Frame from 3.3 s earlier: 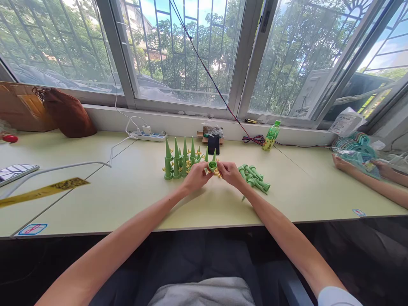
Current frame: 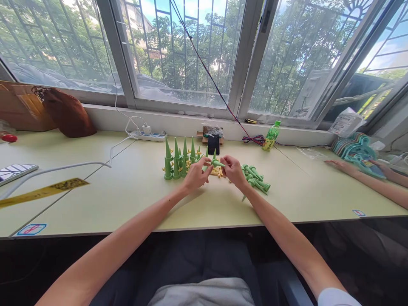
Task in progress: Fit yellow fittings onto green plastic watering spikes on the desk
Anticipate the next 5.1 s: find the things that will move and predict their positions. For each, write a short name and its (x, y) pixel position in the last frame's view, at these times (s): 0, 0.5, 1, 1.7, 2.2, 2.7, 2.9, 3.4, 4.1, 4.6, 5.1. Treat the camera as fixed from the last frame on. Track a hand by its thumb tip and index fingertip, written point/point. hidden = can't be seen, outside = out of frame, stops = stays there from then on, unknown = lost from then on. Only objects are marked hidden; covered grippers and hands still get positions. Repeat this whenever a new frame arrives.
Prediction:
green plastic watering spike: (217, 163) (218, 169) (216, 172) (213, 170) (213, 169) (213, 169) (214, 168) (214, 170) (217, 165) (216, 169) (213, 167)
left hand: (215, 167)/(212, 163) (216, 163)/(214, 172) (218, 168)/(210, 172) (219, 173)/(212, 168) (219, 173)/(213, 167) (217, 173)/(214, 168) (217, 173)/(214, 168) (212, 173)/(217, 168) (213, 160)/(213, 174) (216, 164)/(215, 178) (219, 174)/(211, 179)

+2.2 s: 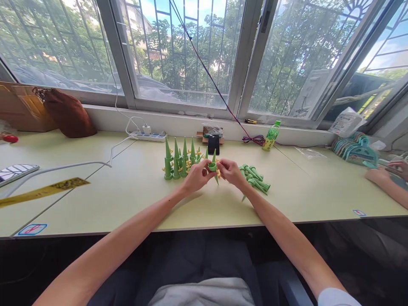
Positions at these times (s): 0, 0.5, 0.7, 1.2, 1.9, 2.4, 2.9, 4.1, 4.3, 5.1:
left hand: (219, 173)/(213, 167) (218, 173)/(214, 168) (217, 173)/(214, 168) (212, 172)/(217, 168) (213, 160)/(213, 174) (216, 164)/(215, 178) (219, 174)/(211, 179) (217, 175)/(211, 177) (216, 176)/(211, 177) (219, 171)/(212, 177)

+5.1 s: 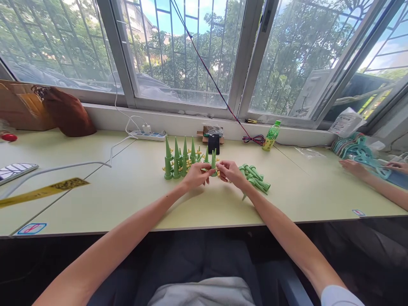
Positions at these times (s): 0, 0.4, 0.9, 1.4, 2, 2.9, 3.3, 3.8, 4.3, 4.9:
right hand: (215, 163)/(220, 169) (214, 167)/(218, 172) (212, 172)/(219, 174) (214, 172)/(218, 174) (213, 171)/(218, 173) (211, 173)/(217, 175) (212, 173)/(216, 175) (213, 173)/(216, 176) (213, 172)/(216, 176) (219, 159)/(221, 170)

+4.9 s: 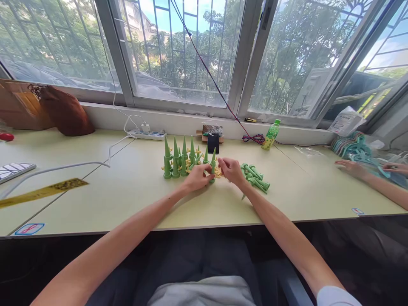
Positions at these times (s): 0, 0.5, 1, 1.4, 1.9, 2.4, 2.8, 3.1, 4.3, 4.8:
left hand: (216, 175)/(211, 177) (213, 175)/(210, 177) (215, 171)/(212, 170) (213, 170)/(210, 170) (210, 160)/(208, 167) (212, 162)/(208, 171) stops
right hand: (218, 159)/(221, 170) (222, 158)/(225, 167) (221, 160)/(221, 165) (222, 166)/(219, 166) (221, 170)/(211, 167) (219, 172)/(210, 171) (219, 174)/(209, 171) (219, 174)/(209, 172) (218, 173)/(214, 172) (217, 169)/(216, 170)

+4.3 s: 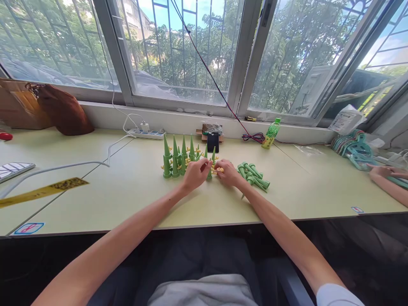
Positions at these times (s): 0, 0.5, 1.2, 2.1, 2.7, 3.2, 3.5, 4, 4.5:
left hand: (212, 163)/(208, 172) (212, 162)/(209, 170) (211, 162)/(210, 166) (214, 170)/(213, 165) (213, 169)/(211, 170) (213, 168)/(210, 170) (212, 168)/(208, 170) stops
right hand: (218, 172)/(214, 171) (216, 168)/(216, 169) (216, 164)/(215, 167) (216, 164)/(218, 168) (218, 167)/(221, 170) (218, 168)/(221, 170) (217, 168)/(219, 171) (215, 166)/(217, 169) (214, 166)/(216, 169)

